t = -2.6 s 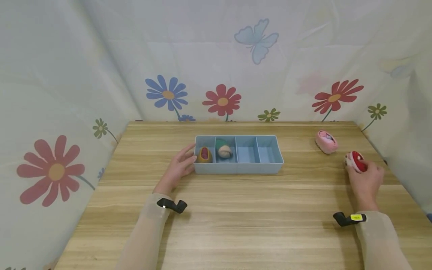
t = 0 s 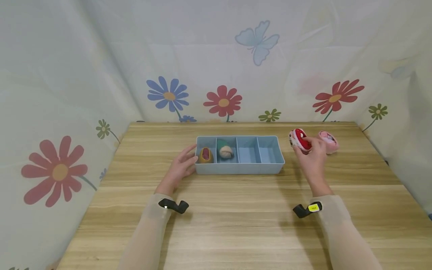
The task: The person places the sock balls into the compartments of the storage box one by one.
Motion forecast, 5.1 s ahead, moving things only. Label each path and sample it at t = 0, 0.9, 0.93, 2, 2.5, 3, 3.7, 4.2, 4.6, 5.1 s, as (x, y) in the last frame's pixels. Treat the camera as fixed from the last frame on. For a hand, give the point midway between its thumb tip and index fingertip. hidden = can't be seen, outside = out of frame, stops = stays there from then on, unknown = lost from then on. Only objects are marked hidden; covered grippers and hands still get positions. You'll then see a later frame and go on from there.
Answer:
red and white sock ball: (300, 140) (283, 140) (282, 140) (260, 144) (255, 144) (249, 155) stops
right hand: (293, 142) (275, 142) (275, 142) (253, 147) (248, 147) (247, 147) (268, 144) (280, 143) (291, 142) (302, 142)

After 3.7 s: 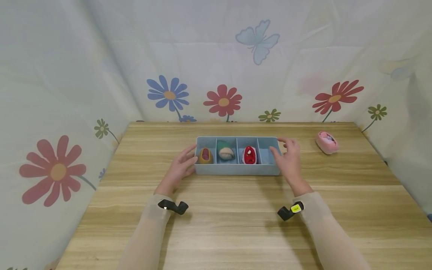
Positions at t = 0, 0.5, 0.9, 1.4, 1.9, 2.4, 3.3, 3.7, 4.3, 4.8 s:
pink sock ball: (327, 143) (327, 143) (327, 143) (327, 143) (327, 143) (326, 141) (325, 141) (325, 142) (320, 140) (315, 138)
right hand: (268, 144) (281, 143) (291, 142) (303, 142) (311, 143) (318, 141) (318, 141) (319, 142) (314, 141) (309, 139)

